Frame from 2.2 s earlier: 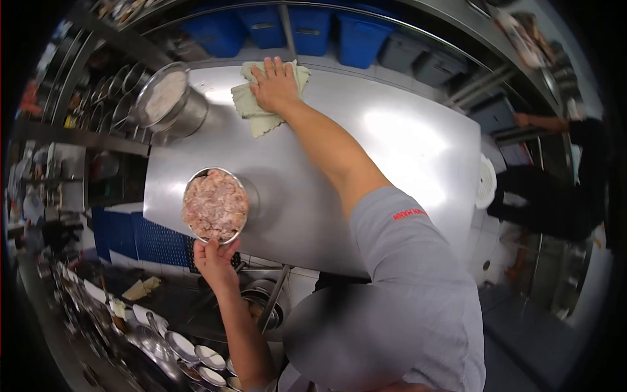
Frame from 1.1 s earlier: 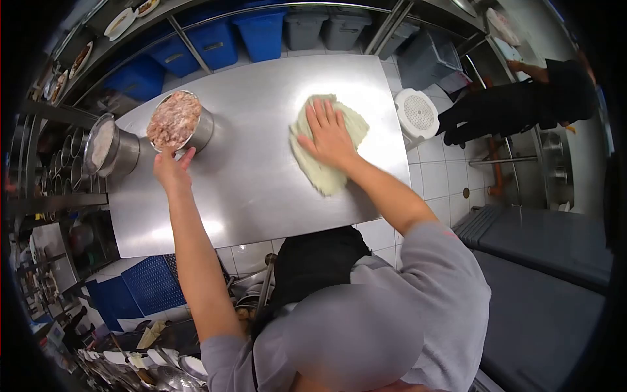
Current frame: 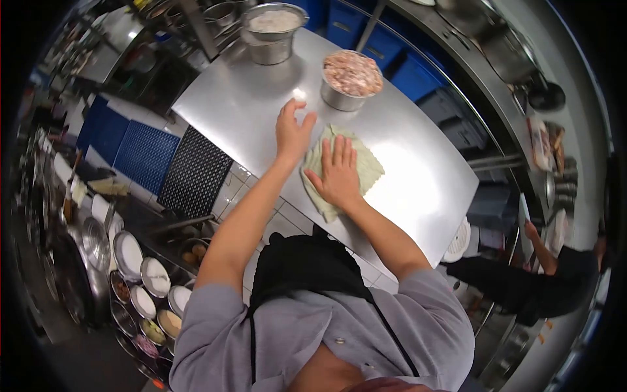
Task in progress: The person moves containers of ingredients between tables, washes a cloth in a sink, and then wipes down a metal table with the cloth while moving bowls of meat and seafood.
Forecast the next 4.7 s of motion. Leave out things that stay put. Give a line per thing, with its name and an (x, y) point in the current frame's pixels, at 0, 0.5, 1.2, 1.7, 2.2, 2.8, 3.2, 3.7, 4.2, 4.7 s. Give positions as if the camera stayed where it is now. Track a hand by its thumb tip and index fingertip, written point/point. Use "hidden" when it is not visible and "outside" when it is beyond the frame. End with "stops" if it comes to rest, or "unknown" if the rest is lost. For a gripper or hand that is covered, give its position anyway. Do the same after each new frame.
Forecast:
pale green cloth: (342, 171) (279, 108) (290, 149) (232, 105) (227, 99) (318, 126) (366, 98) (290, 104) (250, 101) (250, 100)
steel container of pink meat: (350, 79) (350, 79) (354, 80) (358, 90) (398, 139) (403, 159) (405, 162) stops
left hand: (310, 115)/(300, 105) (257, 161)/(244, 144) (308, 145)/(284, 120) (242, 99)/(224, 73) (228, 91)/(213, 74) (336, 137)/(346, 113) (374, 97)/(379, 79) (292, 109)/(295, 85) (251, 100)/(250, 77) (251, 100)/(249, 78)
right hand: (310, 172)/(330, 141) (246, 116)/(259, 90) (358, 98)/(356, 104) (380, 107)/(374, 114) (418, 164)/(415, 168) (421, 183)/(417, 187) (425, 181)/(422, 188) (380, 133)/(380, 133) (274, 40)/(275, 44) (277, 38)/(277, 40)

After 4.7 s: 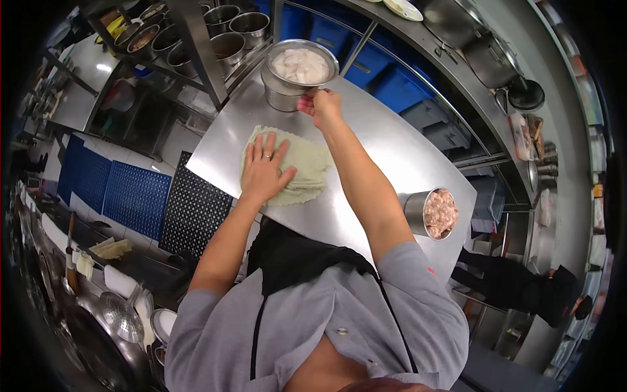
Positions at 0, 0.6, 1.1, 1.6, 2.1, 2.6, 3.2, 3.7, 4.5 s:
pale green cloth: (288, 167) (288, 167) (288, 167) (288, 167) (290, 172) (322, 169) (334, 147) (363, 119) (323, 89)
steel pot with strainer of white seafood: (299, 73) (298, 73) (365, 86) (420, 162) (416, 169) stops
left hand: (292, 169)/(285, 141) (267, 53)/(270, 59) (336, 49)/(337, 66) (431, 116)/(420, 132) (283, 132)/(294, 122) (302, 130)/(302, 124) (345, 142)/(352, 129) (382, 126)/(388, 107) (338, 75)/(322, 59)
right hand: (309, 90)/(308, 91) (344, 61)/(325, 66) (414, 91)/(393, 88) (454, 192)/(436, 178) (342, 170)/(342, 167) (360, 150)/(365, 149) (351, 142)/(370, 136) (359, 175)/(366, 165) (381, 216)/(386, 207)

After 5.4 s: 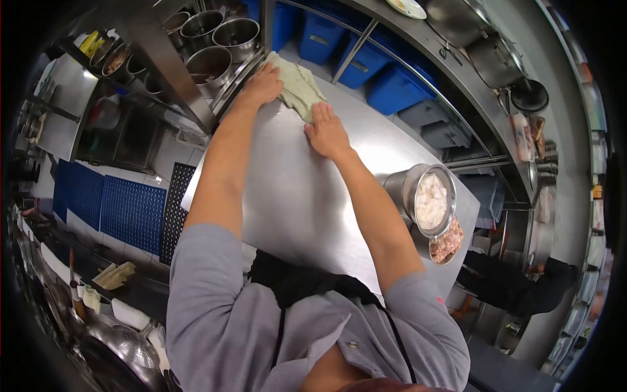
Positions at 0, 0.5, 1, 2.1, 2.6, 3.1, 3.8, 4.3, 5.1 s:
pale green cloth: (296, 86) (282, 103) (252, 142) (212, 221) (304, 299) (326, 359) (341, 366) (403, 337) (314, 182)
left hand: (276, 81)/(275, 67) (258, 106)/(260, 92) (233, 153)/(235, 134) (220, 213)/(204, 202) (284, 294)/(289, 283) (309, 358)/(315, 347) (341, 356)/(341, 358) (367, 367)/(375, 361) (306, 341)/(294, 331)
right hand: (307, 125)/(317, 105) (308, 145)/(312, 127) (281, 183)/(284, 167) (342, 246)/(339, 234) (344, 285)/(338, 274) (329, 346)/(325, 342) (350, 342)/(344, 340) (406, 335)/(400, 324) (291, 196)/(303, 184)

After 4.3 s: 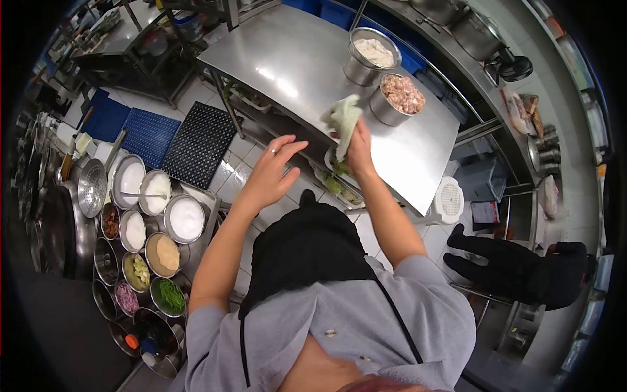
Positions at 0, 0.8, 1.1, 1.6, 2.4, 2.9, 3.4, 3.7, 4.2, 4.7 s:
pale green cloth: (343, 122) (286, 42) (237, 42) (267, 78) (240, 40) (263, 81) (405, 148) (421, 148) (419, 130) (419, 130)
steel pot with strainer of white seafood: (371, 55) (371, 55) (371, 55) (371, 55) (371, 55) (371, 55) (371, 55) (371, 55) (372, 53) (347, 35)
left hand: (296, 170)/(304, 145) (240, 158)/(234, 142) (237, 163)/(227, 150) (245, 161)/(240, 143) (247, 181)/(237, 168) (254, 175)/(249, 159) (297, 142)/(300, 128) (332, 84)/(334, 83) (359, 51)/(360, 65) (327, 24)/(332, 35)
right hand: (347, 118)/(339, 109) (268, 46)/(281, 52) (216, 49)/(225, 50) (258, 98)/(253, 86) (220, 45)/(232, 46) (265, 103)/(260, 94) (395, 167)/(395, 158) (419, 147)/(423, 157) (396, 43)/(395, 54) (368, 22)/(366, 34)

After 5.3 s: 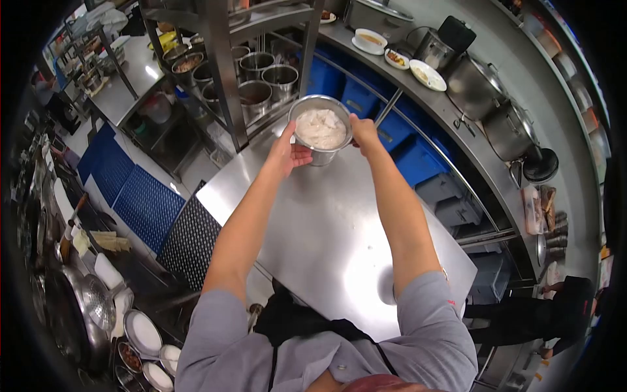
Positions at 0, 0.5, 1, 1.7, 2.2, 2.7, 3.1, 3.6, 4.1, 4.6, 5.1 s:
pale green cloth: (432, 335) (432, 335) (432, 335) (432, 335) (432, 335) (432, 335) (431, 307) (345, 206) (452, 253) (452, 325) (441, 316)
steel container of pink meat: (422, 290) (422, 290) (424, 288) (332, 221) (270, 157) stops
left hand: (292, 120)/(301, 132) (341, 201)/(347, 204) (406, 297)/(403, 287) (305, 230)/(311, 220) (240, 159)/(249, 159) (240, 188)/(249, 181) (273, 242)/(281, 230) (252, 290)/(256, 281) (264, 306)/(262, 301) (281, 335)/(278, 327) (278, 382)/(274, 375)
right hand: (351, 114)/(349, 129) (394, 150)/(386, 158) (454, 288)/(443, 292) (365, 227)/(358, 227) (302, 155)/(296, 158) (433, 295)/(436, 288) (416, 295)/(432, 283) (305, 208)/(315, 184) (434, 241)/(446, 230) (428, 325)/(439, 311) (429, 301)/(442, 286)

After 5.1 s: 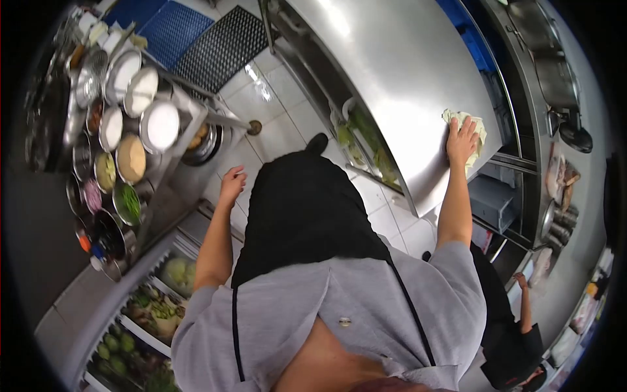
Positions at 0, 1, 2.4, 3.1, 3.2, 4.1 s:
pale green cloth: (466, 135) (459, 187) (407, 259) (486, 139) (494, 147) (384, 272)
left hand: (245, 175)/(244, 167) (370, 197)/(369, 186) (285, 202)/(284, 193) (271, 225)/(266, 217) (276, 226)/(271, 218) (310, 213)/(308, 203)
right hand: (453, 120)/(469, 117) (446, 181)/(458, 167) (413, 246)/(408, 235) (471, 120)/(486, 115) (484, 130)/(498, 131) (388, 268)/(389, 268)

